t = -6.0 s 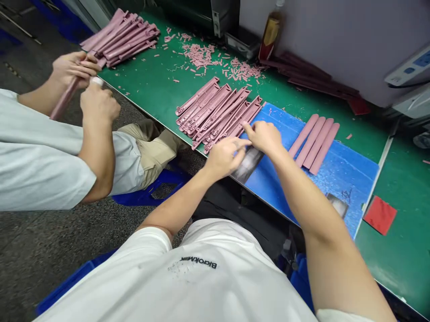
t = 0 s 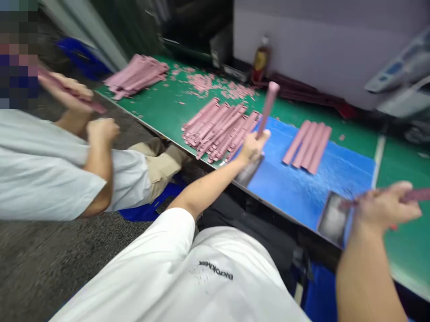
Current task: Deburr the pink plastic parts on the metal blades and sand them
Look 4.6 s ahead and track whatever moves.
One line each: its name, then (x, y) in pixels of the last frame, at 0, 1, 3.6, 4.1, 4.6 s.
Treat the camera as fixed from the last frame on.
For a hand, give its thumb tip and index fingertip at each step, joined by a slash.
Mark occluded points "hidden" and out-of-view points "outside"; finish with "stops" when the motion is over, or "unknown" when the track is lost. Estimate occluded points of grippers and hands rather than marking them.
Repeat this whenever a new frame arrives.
long pink plastic part: hidden (242, 145) (262, 142) (276, 126) (258, 142)
long pink plastic part: hidden outside (424, 221) (405, 189) (416, 184)

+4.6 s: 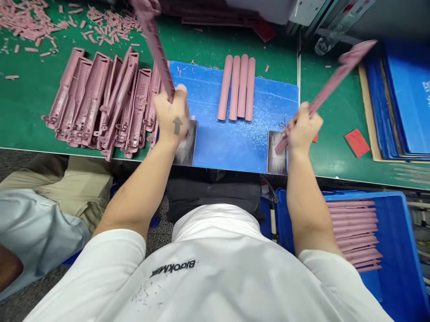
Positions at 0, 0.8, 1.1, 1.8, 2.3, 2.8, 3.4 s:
long pink plastic part: (145, 104) (97, 185) (197, 97) (224, 94) (236, 87) stops
long pink plastic part: (325, 93) (328, 208) (246, 107) (264, 88) (276, 94) stops
long pink plastic part: hidden hidden hidden (155, 95) (155, 95) (164, 90) (73, 81)
long pink plastic part: hidden hidden hidden (164, 106) (164, 106) (180, 99) (364, 116)
right hand: (307, 105)/(297, 129) (299, 172)/(286, 168) (233, 80)/(232, 80) (245, 100)/(241, 96) (211, 102)/(215, 97) (177, 98)/(180, 99) (320, 124)/(312, 139)

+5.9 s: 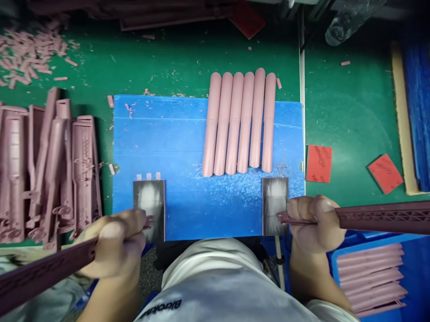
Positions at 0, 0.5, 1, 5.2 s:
long pink plastic part: hidden hidden outside (193, 227)
long pink plastic part: (370, 217) hidden outside hidden
right hand: (319, 196)/(320, 225) (322, 230)/(314, 228) (312, 195)/(313, 209) outside/(272, 287)

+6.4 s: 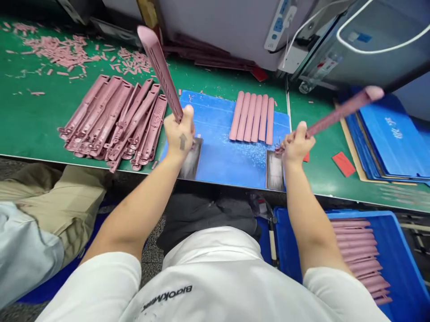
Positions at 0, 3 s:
long pink plastic part: (165, 82) (156, 84)

